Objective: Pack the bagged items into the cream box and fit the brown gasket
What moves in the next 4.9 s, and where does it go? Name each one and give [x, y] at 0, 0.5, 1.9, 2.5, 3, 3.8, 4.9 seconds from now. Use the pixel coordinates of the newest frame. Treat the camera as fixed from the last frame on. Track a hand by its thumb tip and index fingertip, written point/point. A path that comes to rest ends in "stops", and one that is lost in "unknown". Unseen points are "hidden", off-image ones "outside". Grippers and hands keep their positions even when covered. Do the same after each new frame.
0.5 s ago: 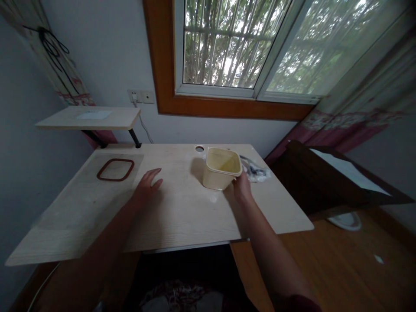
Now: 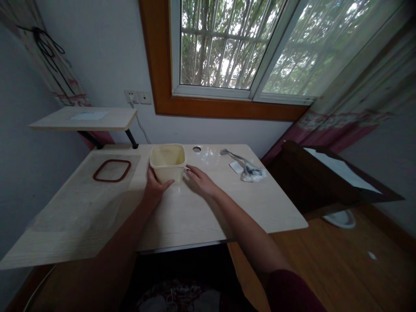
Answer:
clear plastic bag of white and dark items: [250, 171] [247, 166] [209, 185] stops
left hand: [173, 180]/[153, 162] [173, 178]/[153, 162] [178, 188]/[179, 187] [178, 185]/[179, 184] [179, 186]/[180, 184] stops
right hand: [190, 171]/[186, 166] [240, 163]/[245, 154] [184, 187]/[179, 183] [185, 187]/[185, 185] stops

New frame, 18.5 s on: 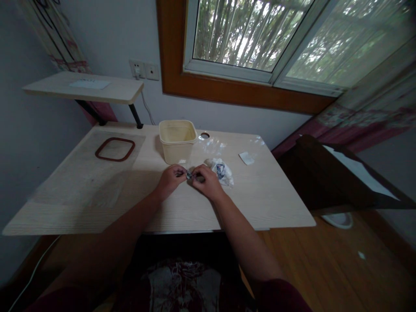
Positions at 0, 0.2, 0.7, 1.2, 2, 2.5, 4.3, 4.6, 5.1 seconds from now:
clear plastic bag of white and dark items: [218, 172] [219, 171] [216, 174] [216, 171] [210, 170] [216, 170] [208, 178] [199, 182] [196, 173]
left hand: [186, 175]/[186, 174] [186, 176]/[186, 174] [185, 173]/[184, 172] [188, 174]/[186, 173] [190, 179]/[191, 176] [183, 168]/[182, 165] [169, 156]/[167, 156] [169, 148]/[171, 153] [180, 136]/[178, 139]
right hand: [193, 180]/[193, 177] [191, 178]/[190, 176] [195, 177]/[194, 176] [196, 171]/[196, 169] [206, 165]/[201, 169] [200, 175]/[199, 172] [224, 166]/[226, 168] [213, 170]/[215, 161] [203, 155]/[204, 154]

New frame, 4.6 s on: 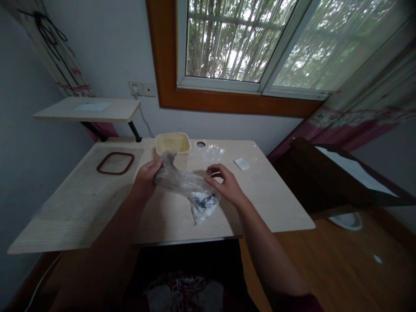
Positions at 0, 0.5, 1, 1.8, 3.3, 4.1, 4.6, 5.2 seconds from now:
clear plastic bag of white and dark items: [194, 191] [189, 183] [195, 171] [198, 176] [202, 170] [204, 172] [191, 173] [193, 175]
left hand: [164, 161]/[167, 165] [173, 151]/[171, 153] [194, 176]/[184, 153] [177, 178]/[178, 182] [200, 157]/[208, 160] [171, 153]/[166, 148] [192, 155]/[193, 146] [171, 163]/[172, 160]
right hand: [206, 179]/[208, 170] [194, 165]/[196, 164] [219, 155]/[221, 155] [232, 163]/[233, 156] [234, 164]/[238, 152] [229, 163]/[234, 162] [212, 177]/[209, 160] [215, 181]/[230, 150]

